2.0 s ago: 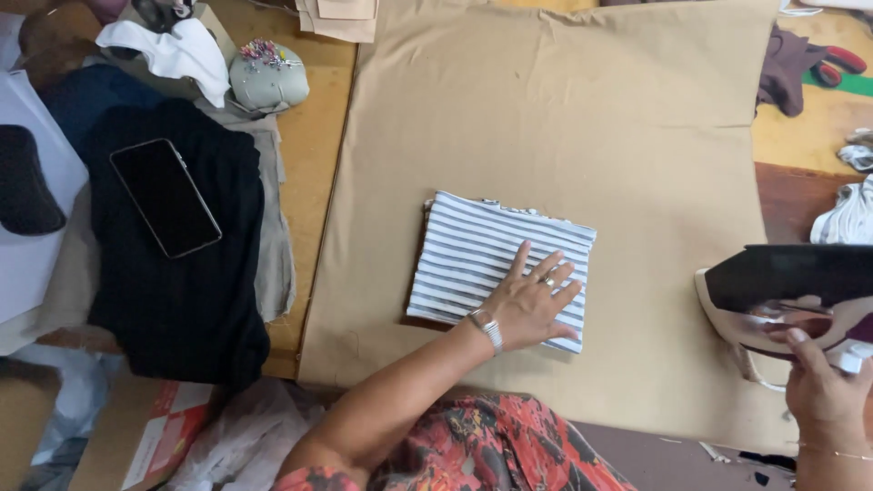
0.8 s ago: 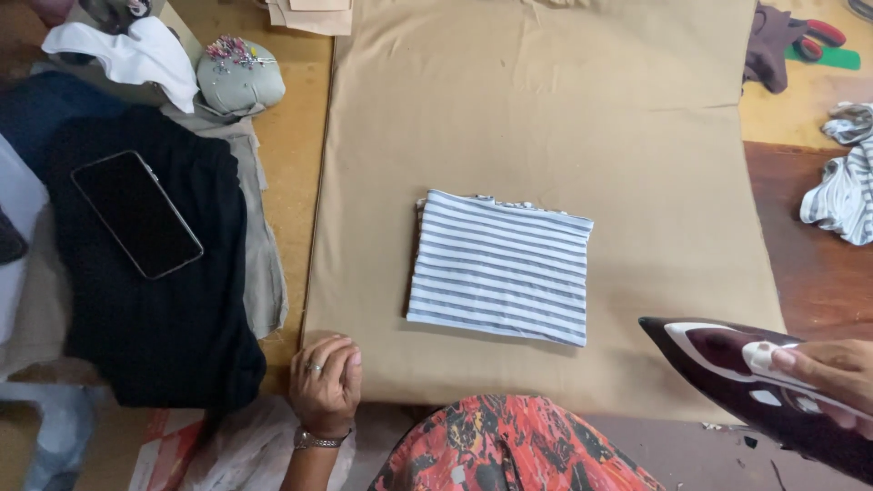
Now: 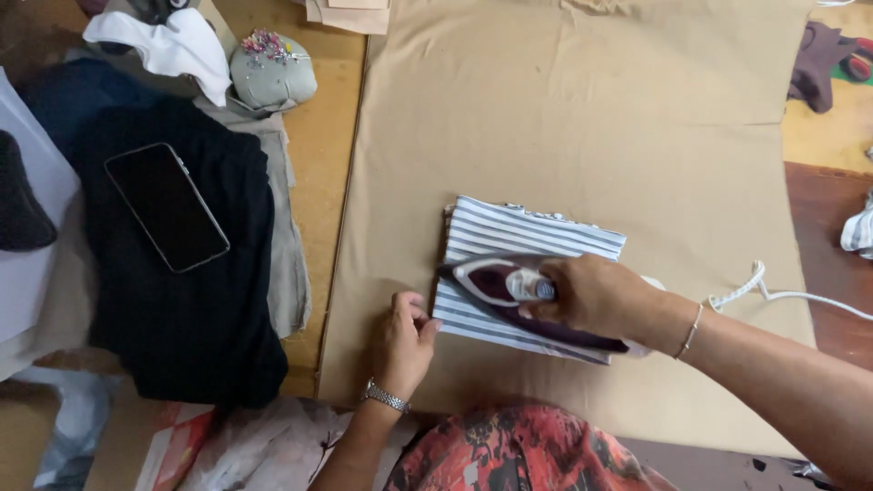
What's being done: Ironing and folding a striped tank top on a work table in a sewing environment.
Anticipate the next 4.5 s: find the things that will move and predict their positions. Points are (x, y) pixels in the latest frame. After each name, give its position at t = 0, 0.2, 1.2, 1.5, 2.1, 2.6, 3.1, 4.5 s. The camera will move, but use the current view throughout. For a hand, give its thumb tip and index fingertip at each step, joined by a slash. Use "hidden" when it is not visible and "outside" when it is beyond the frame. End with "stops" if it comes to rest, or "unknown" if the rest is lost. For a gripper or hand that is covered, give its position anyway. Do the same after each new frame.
purple and white steam iron: (542, 300) (543, 260) (655, 276) (681, 291) (838, 144) (820, 182) stops
folded grey and white striped tank top: (529, 278) (529, 278) (529, 278) (529, 278) (529, 278) (530, 276) (559, 242) (540, 290)
left hand: (436, 323)/(420, 301) (437, 325)/(422, 308) (432, 325)/(421, 314) (430, 324)/(420, 314) (457, 252)/(424, 224) (477, 220)/(457, 220) (470, 232)/(487, 189) unknown
right hand: (526, 309)/(554, 298) (516, 249)/(545, 251) (638, 263)/(652, 267) (663, 270)/(699, 278) (828, 173)/(837, 170) (698, 257)/(713, 259) (647, 260)/(671, 228) (579, 359)/(581, 348)

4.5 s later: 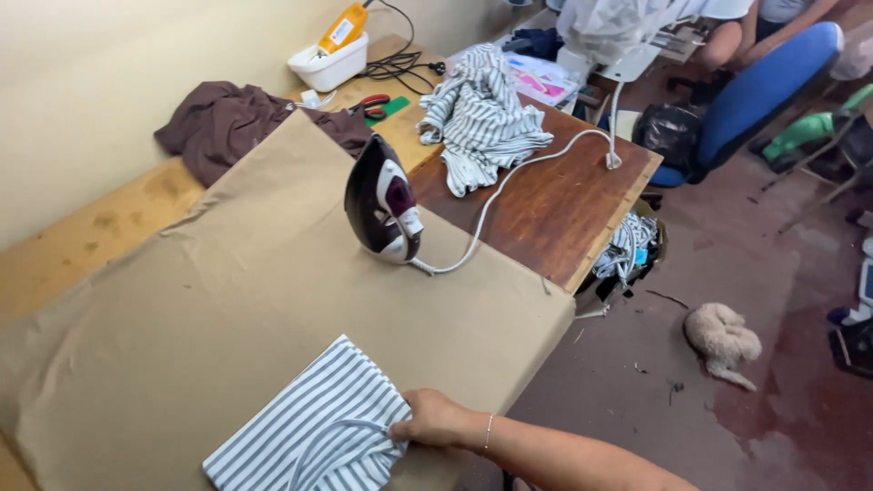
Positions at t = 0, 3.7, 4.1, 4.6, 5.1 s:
folded grey and white striped tank top: (314, 430) (673, 245) (780, 220) (848, 91) (747, 58)
right hand: (392, 435)/(396, 420) (788, 174)/(763, 181) outside/(849, 150) outside outside

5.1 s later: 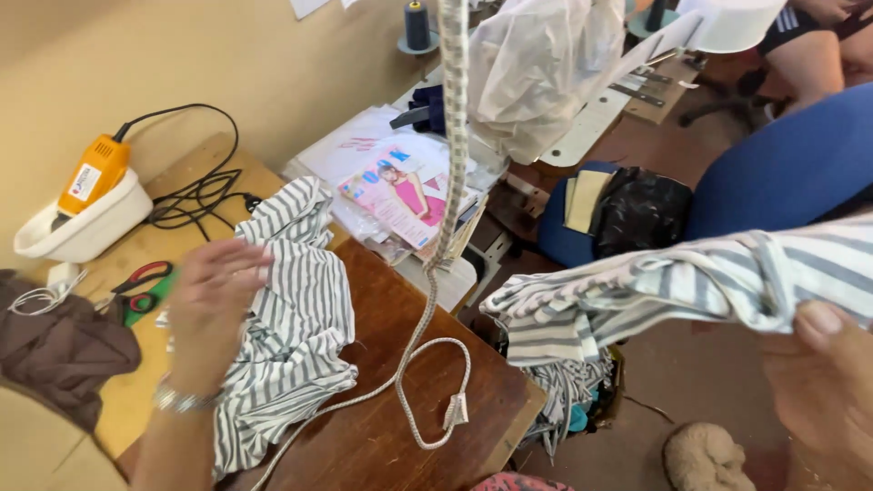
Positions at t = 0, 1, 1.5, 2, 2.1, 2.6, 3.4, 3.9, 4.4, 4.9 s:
folded grey and white striped tank top: (675, 289) (428, 189) (428, 189) (428, 189) (428, 189) (428, 189) hidden hidden hidden hidden
grey and white striped tank top: (297, 293) (316, 273) (306, 281) (108, 414) outside outside outside outside outside outside
left hand: (247, 270)/(243, 247) (319, 210)/(294, 196) (280, 249)/(276, 252) outside outside unknown
right hand: (800, 304)/(737, 272) (509, 291)/(509, 288) (609, 361)/(599, 354) outside/(483, 473) outside outside outside outside outside outside

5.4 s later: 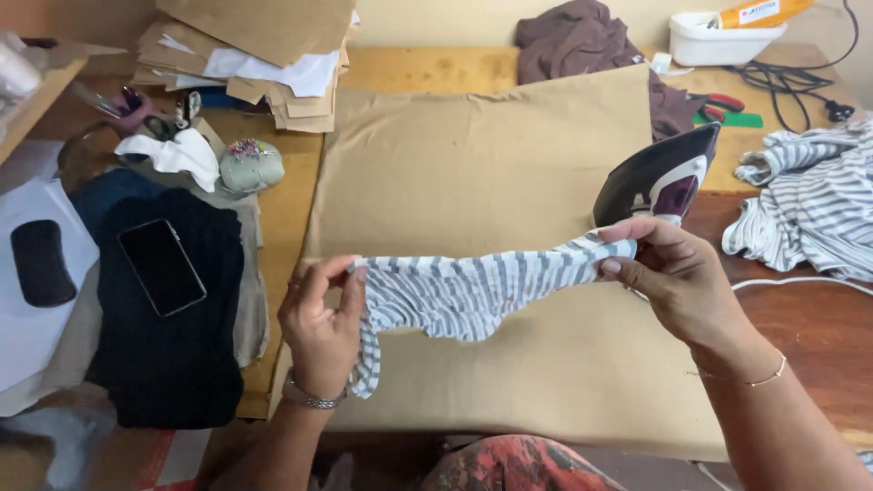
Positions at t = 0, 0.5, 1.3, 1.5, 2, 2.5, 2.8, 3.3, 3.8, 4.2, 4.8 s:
grey and white striped tank top: (464, 292) (474, 283) (465, 301) (452, 177) (477, 269) (481, 275) (481, 275) (477, 270) (499, 303) (548, 280) (376, 297)
left hand: (360, 271)/(356, 263) (356, 238)/(355, 240) (354, 224)/(350, 227) (328, 141)/(327, 140) (436, 337)/(438, 337) (557, 414)/(564, 355) (561, 407)/(566, 358) (559, 308)/(570, 313) (528, 270)/(526, 279) (451, 257)/(412, 248) (452, 171)/(427, 150)
right hand: (607, 268)/(603, 239) (600, 242)/(597, 223) (583, 212)/(602, 212) (598, 115)/(605, 114) (581, 327)/(579, 317) (604, 302)/(636, 289) (624, 262)/(667, 253) (568, 352)/(580, 335) (588, 356)/(618, 370) (677, 269)/(680, 236) (497, 336)/(496, 341)

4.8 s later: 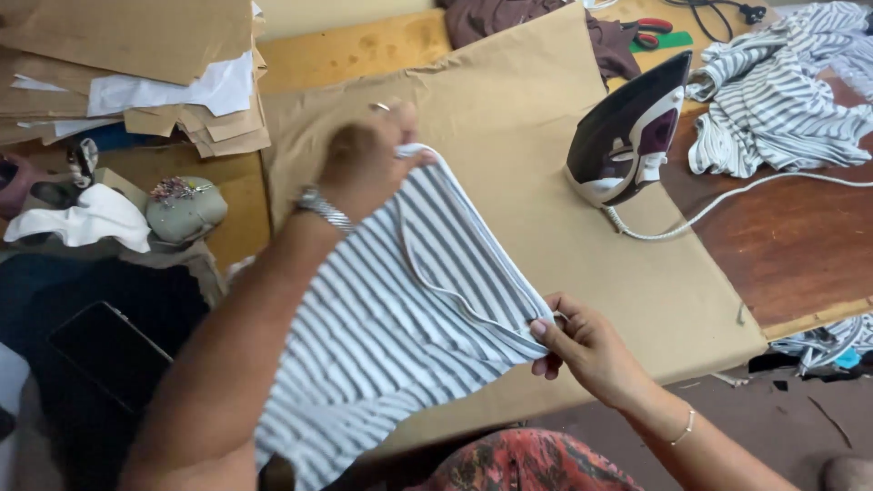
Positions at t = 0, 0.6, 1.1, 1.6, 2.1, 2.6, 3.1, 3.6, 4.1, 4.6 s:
purple and white steam iron: (628, 135) (628, 135) (645, 243) (617, 324) (571, 268) (577, 272) (620, 302) (689, 405) (703, 411) (604, 331)
grey and white striped tank top: (396, 321) (444, 308) (443, 309) (440, 298) (443, 301) (437, 301) (439, 301) (439, 301) (439, 301) (436, 310)
left hand: (439, 163)/(408, 146) (516, 230)/(500, 214) (505, 228)/(496, 218) (502, 209)/(494, 201) (498, 211)/(498, 205) (476, 212)/(475, 207) (496, 217)/(478, 205) (438, 169)/(464, 195) (420, 167)/(455, 189) (492, 215)/(486, 212)
right hand: (536, 324)/(533, 328) (611, 206)/(659, 183) (656, 261)/(659, 254) (603, 322)/(629, 325) (553, 252)/(573, 259) (556, 260)/(579, 273) (620, 308)/(628, 312) (695, 379)/(724, 436) (708, 385)/(750, 444) (585, 323)/(601, 337)

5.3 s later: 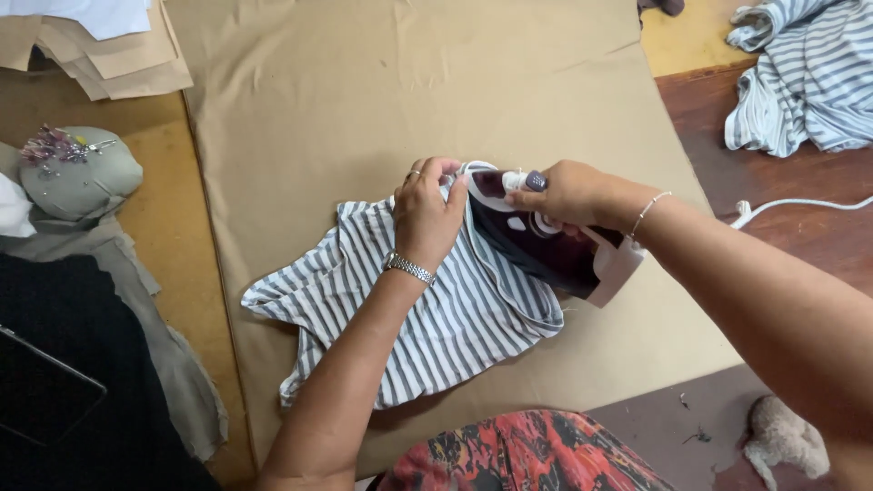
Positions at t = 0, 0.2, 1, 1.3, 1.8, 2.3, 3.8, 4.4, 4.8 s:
purple and white steam iron: (551, 232) (583, 291) (546, 202) (551, 179) (618, 193) (638, 198) (638, 198) (640, 237) (716, 390)
grey and white striped tank top: (416, 293) (415, 295) (407, 284) (408, 267) (406, 263) (397, 310) (404, 281) (390, 292) (390, 292)
left hand: (463, 176)/(455, 168) (463, 194)/(455, 187) (468, 215)/(456, 202) (473, 213)/(460, 202) (514, 271)/(521, 261) (485, 407)/(482, 435) (479, 198)/(478, 155) (501, 336)/(515, 328) (469, 346)/(472, 359)
right hand: (514, 200)/(547, 223) (554, 270)/(584, 289) (506, 170)/(540, 180) (512, 146)/(546, 161) (585, 147)/(622, 171) (498, 238)/(483, 228) (575, 297)/(571, 272) (634, 170)/(636, 221) (699, 351)/(726, 389)

